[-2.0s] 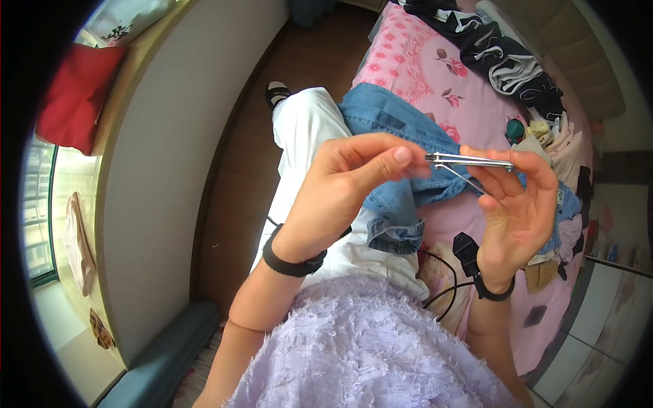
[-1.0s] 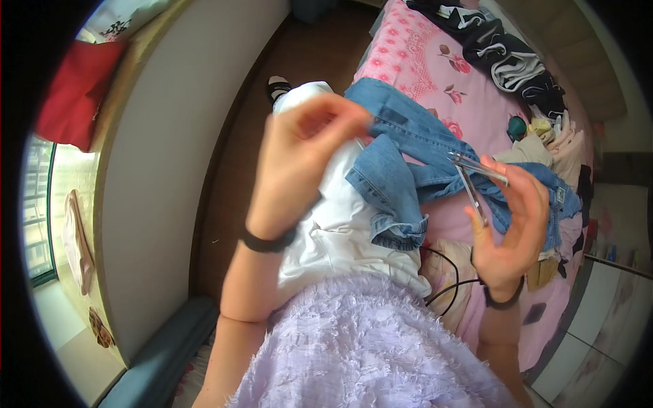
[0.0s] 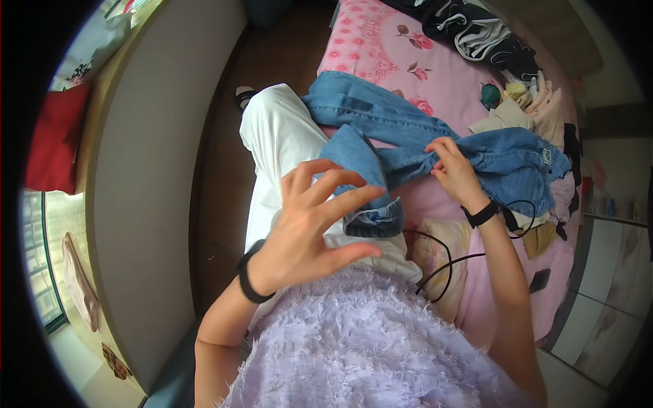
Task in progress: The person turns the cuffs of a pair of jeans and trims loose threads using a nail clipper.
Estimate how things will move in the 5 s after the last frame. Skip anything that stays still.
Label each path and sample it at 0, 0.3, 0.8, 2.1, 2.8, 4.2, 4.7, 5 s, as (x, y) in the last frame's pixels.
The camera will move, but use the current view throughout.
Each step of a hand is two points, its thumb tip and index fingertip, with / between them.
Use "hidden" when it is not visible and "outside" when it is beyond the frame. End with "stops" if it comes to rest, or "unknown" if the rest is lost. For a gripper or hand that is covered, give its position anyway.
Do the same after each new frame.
blue jeans: (428, 153) (423, 153) (332, 136) (355, 127) (355, 118) (367, 125) (431, 135) (424, 132)
left hand: (377, 245)/(376, 199) (284, 167)/(288, 153) (210, 173)/(204, 170) (330, 160)/(277, 114) (306, 159)/(281, 125) (317, 163)/(311, 162) (350, 166)/(351, 170) (356, 173)/(356, 178)
right hand: (434, 173)/(428, 154) (442, 157)/(441, 148) (445, 184)/(444, 175) (320, 156)/(320, 135) (361, 116)/(339, 112) (340, 163)/(341, 137) (471, 161)/(471, 157) (474, 208)/(476, 205)

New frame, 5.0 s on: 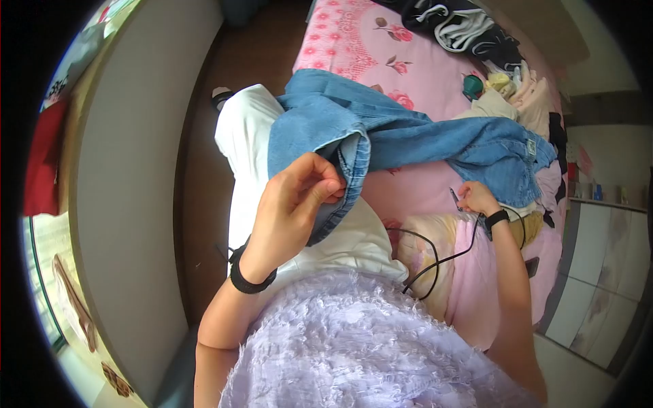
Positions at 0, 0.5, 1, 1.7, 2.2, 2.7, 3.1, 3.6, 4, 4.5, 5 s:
silver nail clipper: (455, 199) (427, 193) (347, 185) (329, 161) (327, 165) (322, 170) (320, 167) (317, 171) (317, 170) (315, 169) (310, 173)
blue jeans: (403, 140) (394, 133) (358, 121) (369, 124) (361, 126) (356, 125) (355, 123) stops
left hand: (334, 179)/(334, 185) (328, 176)/(331, 185) (335, 184)/(338, 191) (327, 174)/(331, 185) (325, 174)/(331, 186) (321, 174)/(326, 184) (319, 173)/(326, 184) stops
right hand: (459, 201)/(461, 198) (453, 172)/(453, 178) (365, 197)/(341, 138) (327, 138)/(328, 127) (321, 144)/(325, 133) (317, 143)/(320, 132) (320, 139)/(318, 127) (319, 140)/(314, 130) (324, 135)/(315, 125) (323, 136)/(314, 123) (319, 138)/(309, 126)

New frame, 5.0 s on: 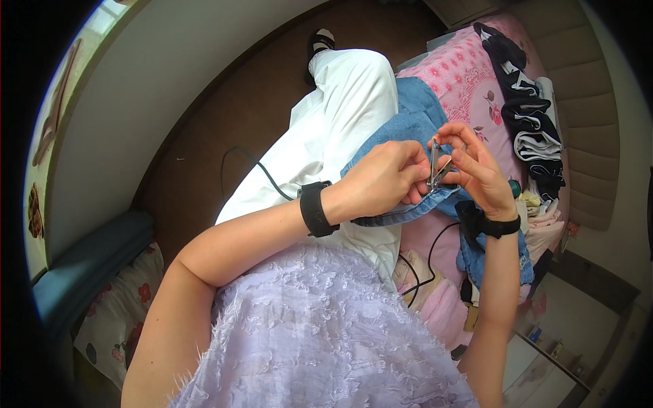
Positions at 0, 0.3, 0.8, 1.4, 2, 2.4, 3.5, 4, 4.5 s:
silver nail clipper: (436, 168) (435, 170) (434, 169) (480, 211) (451, 264) (470, 258) hidden hidden hidden
blue jeans: (424, 148) (423, 145) (423, 145) (433, 177) (433, 177) (452, 188) (468, 190) (469, 188) (460, 180)
left hand: (425, 169)/(423, 178) (426, 171)/(424, 180) (425, 171)/(421, 181) (279, 39)/(282, 54) (261, 28)/(256, 27) (401, 211)/(399, 186) (394, 88)/(400, 94) (402, 96)/(404, 100) (397, 144)/(377, 107)
right hand: (455, 150)/(442, 134) (451, 150)/(440, 135) (440, 148)/(442, 133) (500, 198)/(494, 187) (452, 260)/(461, 250) (426, 204)/(434, 187) (517, 208)/(513, 178) (498, 196)/(489, 174) (476, 152)/(465, 149)

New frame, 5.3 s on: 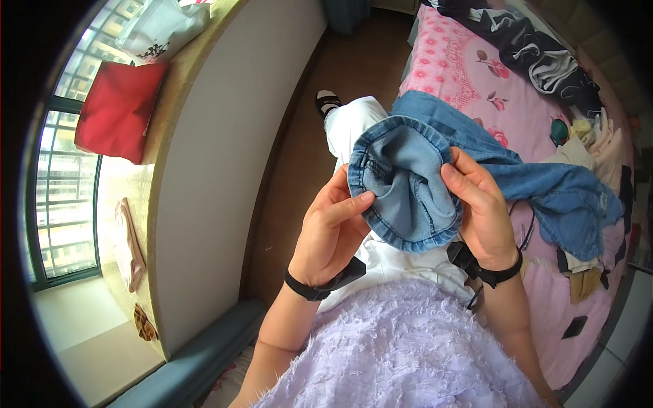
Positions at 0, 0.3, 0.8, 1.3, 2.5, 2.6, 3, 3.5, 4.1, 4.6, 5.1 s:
blue jeans: (480, 171) (481, 169) (484, 169) (483, 165) (482, 164) (481, 164) (483, 163) (483, 162) (472, 168) (507, 177) (536, 179)
left hand: (367, 184)/(377, 160) (365, 175)/(386, 162) (367, 172)/(387, 160) (362, 172)/(379, 156) (358, 175)/(374, 152) (357, 173)/(376, 151) (368, 176)/(383, 150) (379, 186)/(381, 146) (342, 196)/(355, 188) (423, 235)/(427, 215) (414, 218)/(421, 215)
right hand: (447, 164)/(425, 153) (453, 167)/(428, 149) (462, 168)/(438, 144) (463, 189)/(446, 131) (449, 180)/(440, 146) (450, 180)/(440, 146) (454, 176)/(444, 146) (440, 198)/(438, 145) (494, 172)/(493, 158) (419, 228)/(421, 189) (538, 60)/(557, 30)

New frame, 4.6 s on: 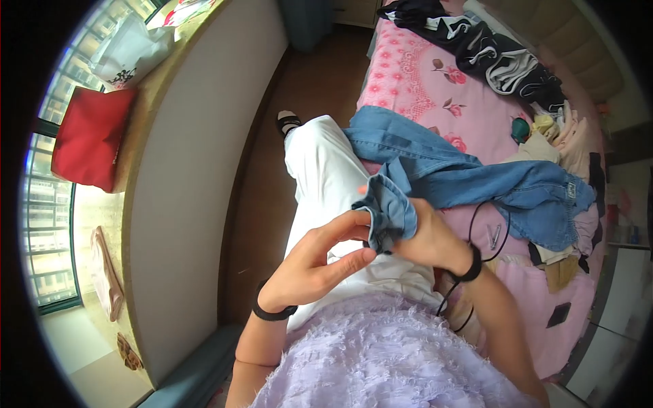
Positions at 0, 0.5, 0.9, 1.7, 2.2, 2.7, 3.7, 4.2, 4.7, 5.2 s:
blue jeans: (464, 182) (497, 181) (486, 171) (470, 193) (447, 190) (460, 190) (480, 180) (483, 185) (502, 185) (494, 188)
left hand: (372, 249)/(375, 229) (360, 234)/(369, 230) (359, 242)/(368, 235) (290, 164)/(329, 167) (316, 219)/(311, 186) (331, 207)/(340, 188) (342, 188)/(342, 187) (343, 180)/(355, 184) (368, 170)/(375, 176) (365, 175)/(373, 178)
right hand: (373, 242)/(372, 204) (486, 63)/(507, 29) (356, 142)/(360, 119) (419, 249)/(388, 224) (447, 206)/(428, 192) (356, 238)/(363, 202) (436, 172)/(433, 175) (449, 168)/(437, 166) (514, 199)/(513, 198) (488, 235)/(502, 224)

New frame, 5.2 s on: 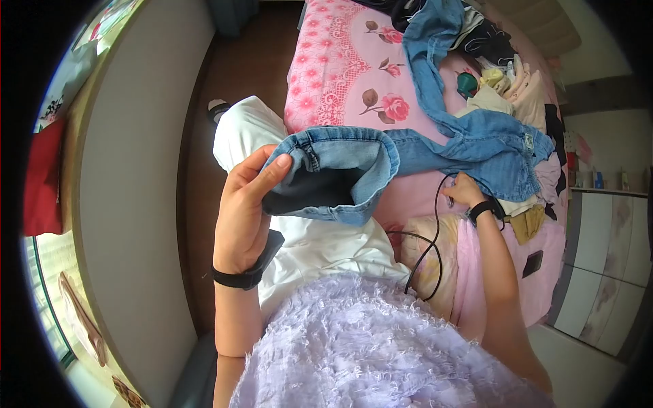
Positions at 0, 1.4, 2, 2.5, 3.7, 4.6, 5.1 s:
silver nail clipper: (450, 194) (334, 183) (340, 187) (341, 190) (337, 188) (340, 189) (343, 186)
blue jeans: (444, 148) (395, 169) (398, 165) stops
left hand: (287, 156)/(298, 158) (289, 196)/(301, 200) (319, 217)/(293, 185) (295, 190)/(286, 188) (289, 193)/(280, 191) (308, 201)/(299, 183) (292, 181)/(286, 184)
right hand: (444, 194)/(458, 182) (311, 209)/(314, 188) (323, 195)/(314, 182) (319, 203)/(316, 192) (312, 197)/(315, 185) (316, 198)/(320, 183) (327, 198)/(327, 180)

